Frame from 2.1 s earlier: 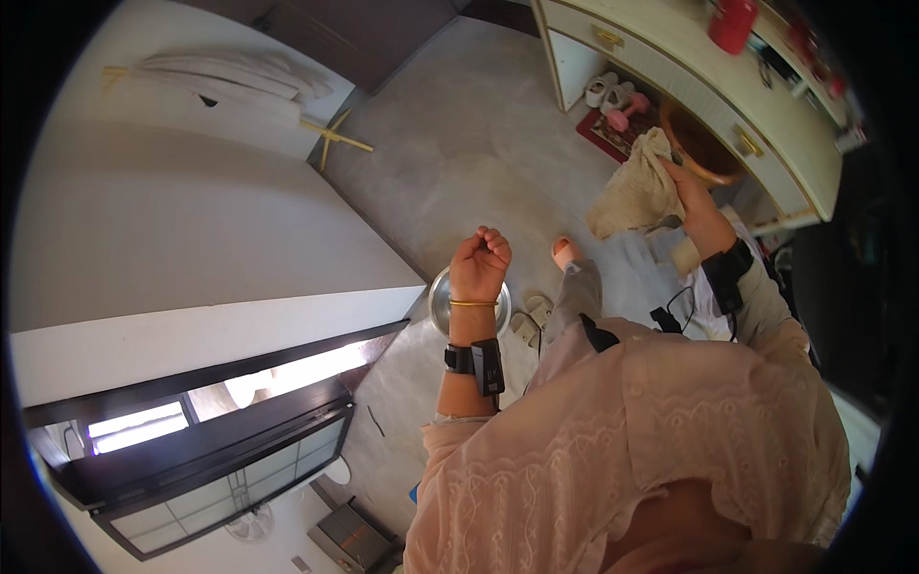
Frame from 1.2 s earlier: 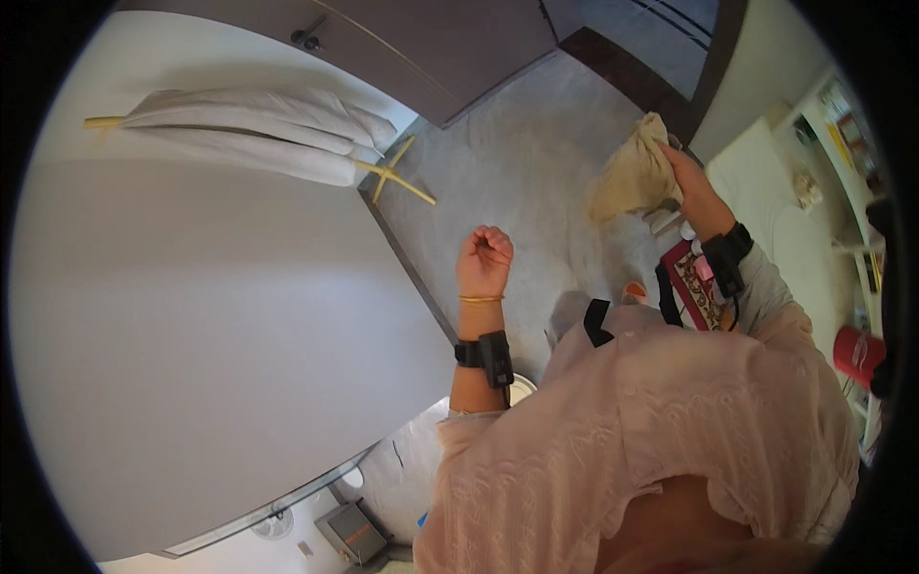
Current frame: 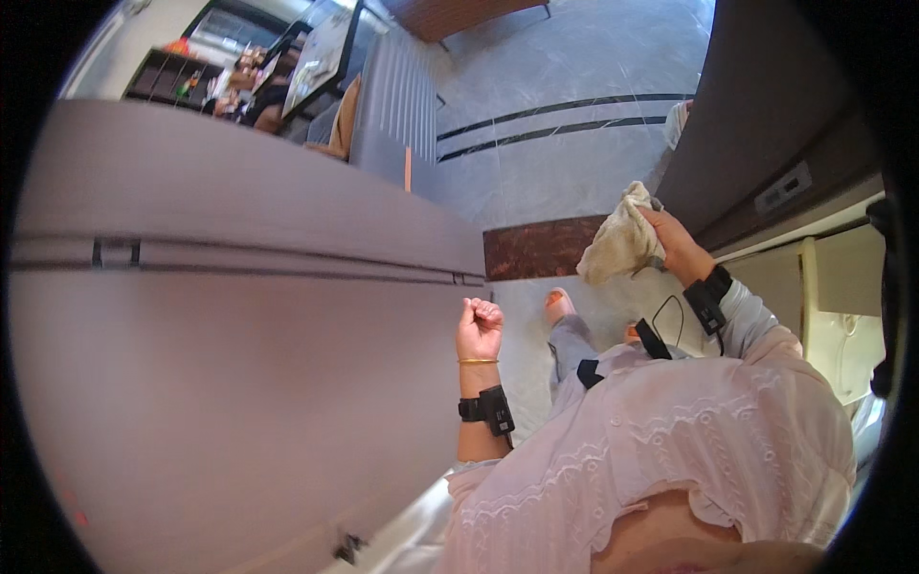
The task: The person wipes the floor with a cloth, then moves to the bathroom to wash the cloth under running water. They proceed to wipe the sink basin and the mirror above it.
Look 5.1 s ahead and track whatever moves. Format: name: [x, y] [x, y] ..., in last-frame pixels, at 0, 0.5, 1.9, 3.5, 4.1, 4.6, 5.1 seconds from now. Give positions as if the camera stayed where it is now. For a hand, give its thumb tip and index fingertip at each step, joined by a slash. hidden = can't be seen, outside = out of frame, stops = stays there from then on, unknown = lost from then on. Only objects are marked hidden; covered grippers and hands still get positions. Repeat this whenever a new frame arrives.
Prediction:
beige cleaning cloth: [622, 238] [657, 212] [662, 201] [662, 194] [663, 224] [652, 315] [627, 384]
left hand: [461, 294]/[470, 306] [499, 153]/[504, 155] [704, 147]/[708, 151] [697, 141]/[698, 146] [631, 128]/[624, 135] [657, 162]/[658, 177] [688, 276]/[683, 286]
right hand: [637, 206]/[625, 210] [680, 190]/[670, 188] [676, 203]/[682, 209] [675, 196]/[686, 203] [686, 227]/[693, 231] [668, 340]/[671, 338] [629, 410]/[634, 409]

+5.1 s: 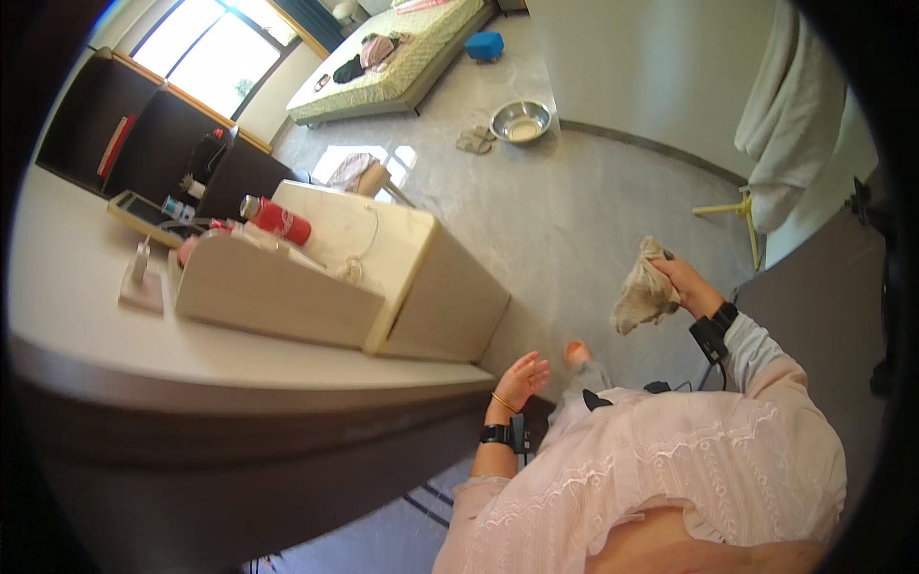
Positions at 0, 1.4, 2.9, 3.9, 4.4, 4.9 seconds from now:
beige cleaning cloth: [643, 290] [469, 94] [377, 112] [415, 154] [393, 146] [389, 149]
left hand: [531, 363]/[538, 354] [428, 145]/[436, 147] [376, 116]/[381, 112] [376, 159]/[381, 161] [363, 156]/[368, 157] [363, 155]/[368, 156]
right hand: [648, 261]/[641, 259] [463, 83]/[463, 87] [375, 112]/[375, 108] [416, 157]/[410, 162] [393, 149]/[386, 152] [388, 154]/[381, 157]

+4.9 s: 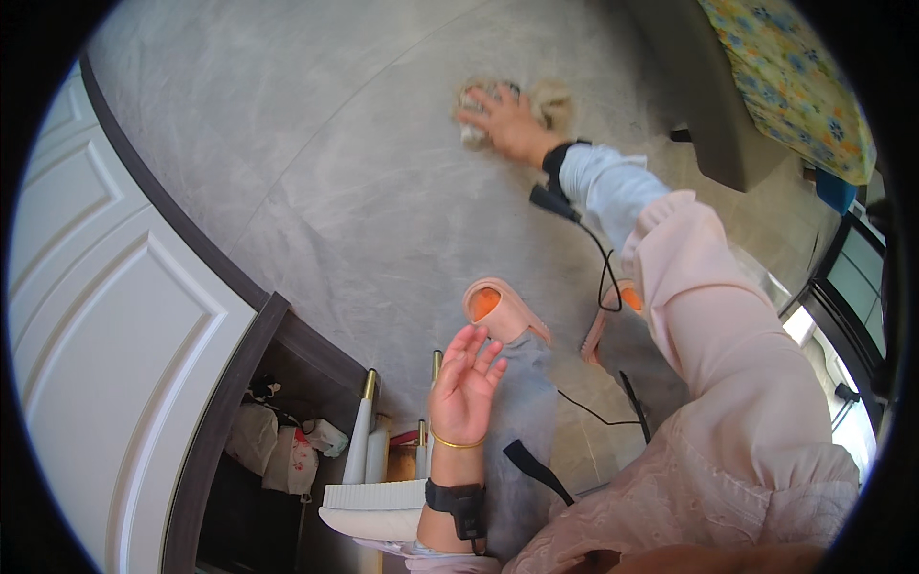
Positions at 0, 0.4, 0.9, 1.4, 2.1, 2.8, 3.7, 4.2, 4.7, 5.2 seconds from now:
beige cleaning cloth: [510, 110] [541, 217] [646, 243] [657, 200] [648, 206] [621, 262] [719, 381] [632, 279] [632, 276] [637, 372]
left hand: [462, 357]/[470, 329] [505, 371]/[511, 351] [547, 388]/[548, 373] [575, 395]/[574, 382] [565, 384]/[565, 366] [557, 385]/[558, 370] [591, 462]/[599, 448] [605, 425]/[610, 419] [611, 432]/[618, 427] [587, 423]/[592, 420]
right hand: [495, 130]/[461, 115] [528, 255]/[504, 249] [625, 262]/[614, 256] [658, 210]/[652, 190] [644, 224]/[640, 201] [621, 276]/[610, 262] [722, 377]/[728, 349] [634, 287]/[636, 262] [612, 278]/[609, 258] [629, 383]/[626, 376]

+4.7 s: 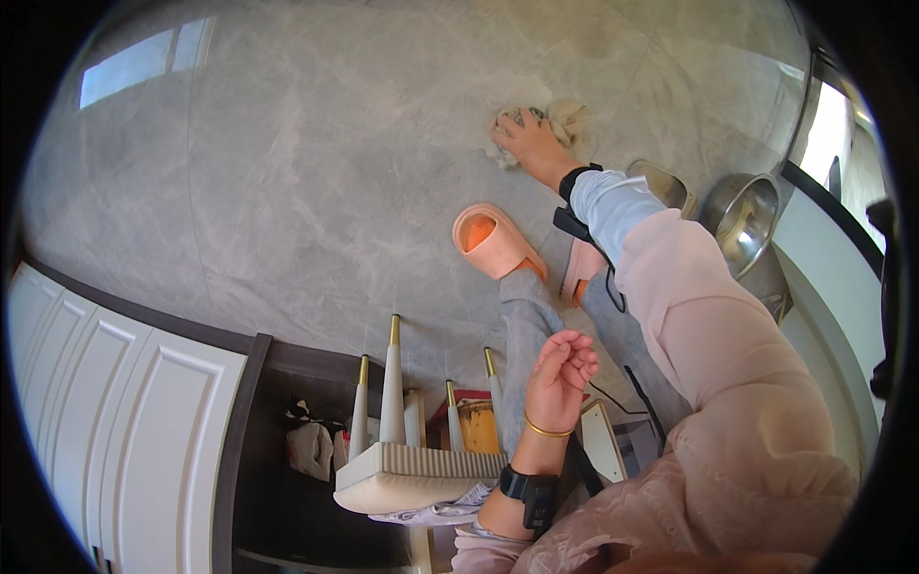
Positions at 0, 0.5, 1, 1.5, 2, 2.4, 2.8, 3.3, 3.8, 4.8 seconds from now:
beige cleaning cloth: [541, 131] [633, 240] [790, 358] hidden hidden hidden hidden hidden hidden hidden
left hand: [561, 346]/[573, 335] [557, 336]/[565, 330] [535, 403]/[545, 396] unknown
right hand: [521, 147]/[495, 131] [629, 257]/[621, 251] [810, 355]/[794, 296] unknown

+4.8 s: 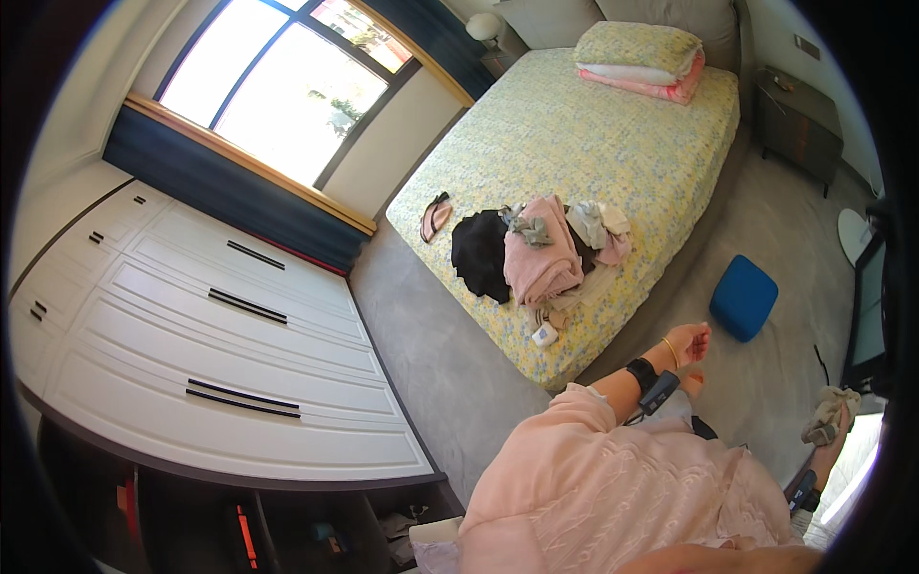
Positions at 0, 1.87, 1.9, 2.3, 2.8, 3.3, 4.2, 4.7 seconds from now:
beige cleaning cloth: [830, 415] [822, 409] [821, 407] [825, 392] [846, 352] hidden hidden hidden
blue plastic stool: [742, 297] [734, 303] [732, 305] [725, 311] [754, 302] [754, 302] [754, 302] hidden
left hand: [705, 323]/[704, 332] [716, 289]/[712, 294] [714, 288]/[711, 293] [707, 289]/[704, 295] [751, 299]/[746, 303] [800, 282]/[796, 286] unknown
right hand: [842, 413]/[843, 397] [825, 406]/[826, 406] [824, 404]/[825, 405] [828, 389]/[829, 390] [850, 348]/[849, 350] unknown

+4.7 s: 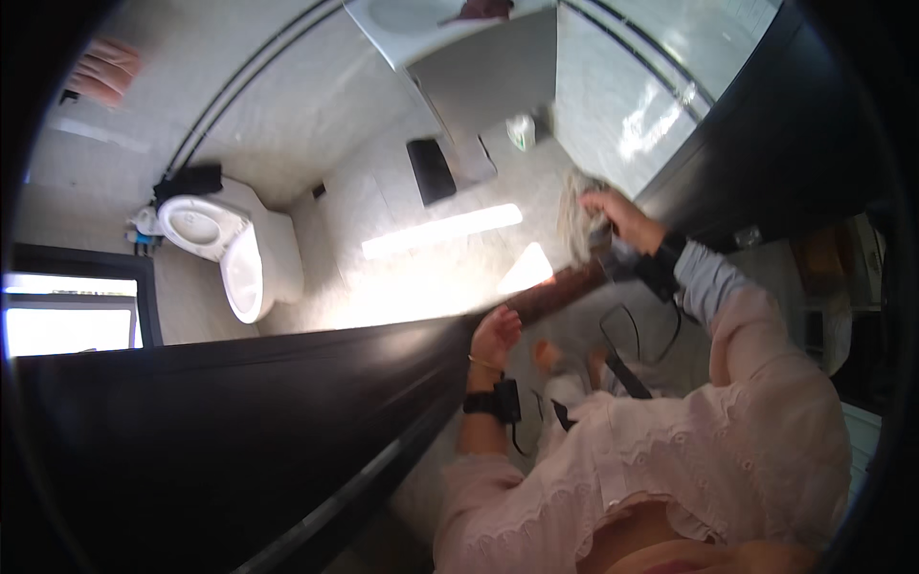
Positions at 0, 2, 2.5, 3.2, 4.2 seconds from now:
beige cleaning cloth: [582, 215] [452, 163] [361, 200] [358, 160] [334, 138]
dark reddish-brown rag: [481, 10] [481, 10] [473, 10] outside outside
left hand: [495, 313]/[505, 308] [442, 171]/[462, 166] [345, 206]/[358, 199] [338, 168]/[350, 165] [310, 147]/[324, 140]
right hand: [583, 196]/[581, 199] [453, 145]/[447, 143] [485, 33]/[485, 6] [492, 4]/outside [534, 12]/outside

